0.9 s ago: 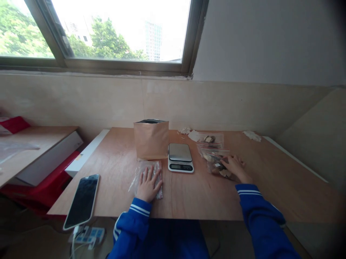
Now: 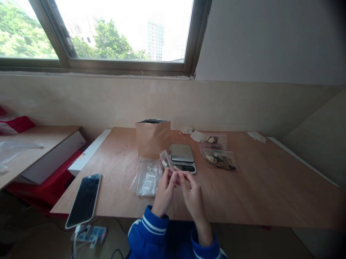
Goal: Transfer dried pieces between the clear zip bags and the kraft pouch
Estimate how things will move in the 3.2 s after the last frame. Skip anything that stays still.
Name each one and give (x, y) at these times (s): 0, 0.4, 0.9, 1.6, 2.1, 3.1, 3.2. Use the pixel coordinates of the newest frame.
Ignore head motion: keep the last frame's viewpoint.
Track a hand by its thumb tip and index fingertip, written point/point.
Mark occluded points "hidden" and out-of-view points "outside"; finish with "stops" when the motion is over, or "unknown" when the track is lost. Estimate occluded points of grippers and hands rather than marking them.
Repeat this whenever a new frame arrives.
clear zip bag for dried pieces: (168, 163) (167, 164) (171, 165) (183, 177) (166, 163) (156, 164) (157, 165)
bunch of dried pieces: hidden hidden hidden (184, 178) (166, 167) (158, 167) (158, 167)
left hand: (175, 173)/(179, 175) (173, 172)/(177, 177) (178, 175)/(178, 186) (165, 169)/(171, 176) (157, 157)/(165, 159) unknown
right hand: (180, 175)/(175, 176) (175, 178)/(173, 174) (179, 178)/(178, 180) (200, 173)/(203, 178) (181, 163)/(184, 163) (156, 169)/(152, 163) (156, 169)/(151, 165)

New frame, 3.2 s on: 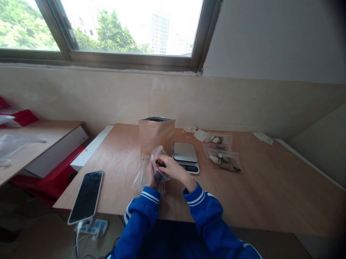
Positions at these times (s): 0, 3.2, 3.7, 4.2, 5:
bunch of dried pieces: (161, 166) (159, 168) (161, 162) (163, 156) (165, 115)
right hand: (158, 168)/(153, 164) (153, 172)/(154, 168) (154, 170)/(153, 168) (158, 159)/(156, 156) (164, 115)/(163, 111)

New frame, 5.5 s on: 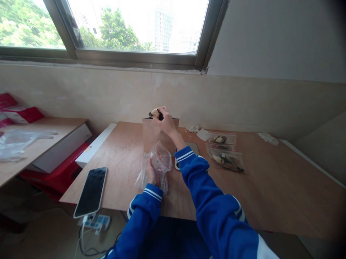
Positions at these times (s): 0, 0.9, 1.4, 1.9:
right hand: (156, 117)/(154, 114) (155, 119)/(155, 121) (160, 123)/(160, 127) (168, 141)/(169, 137)

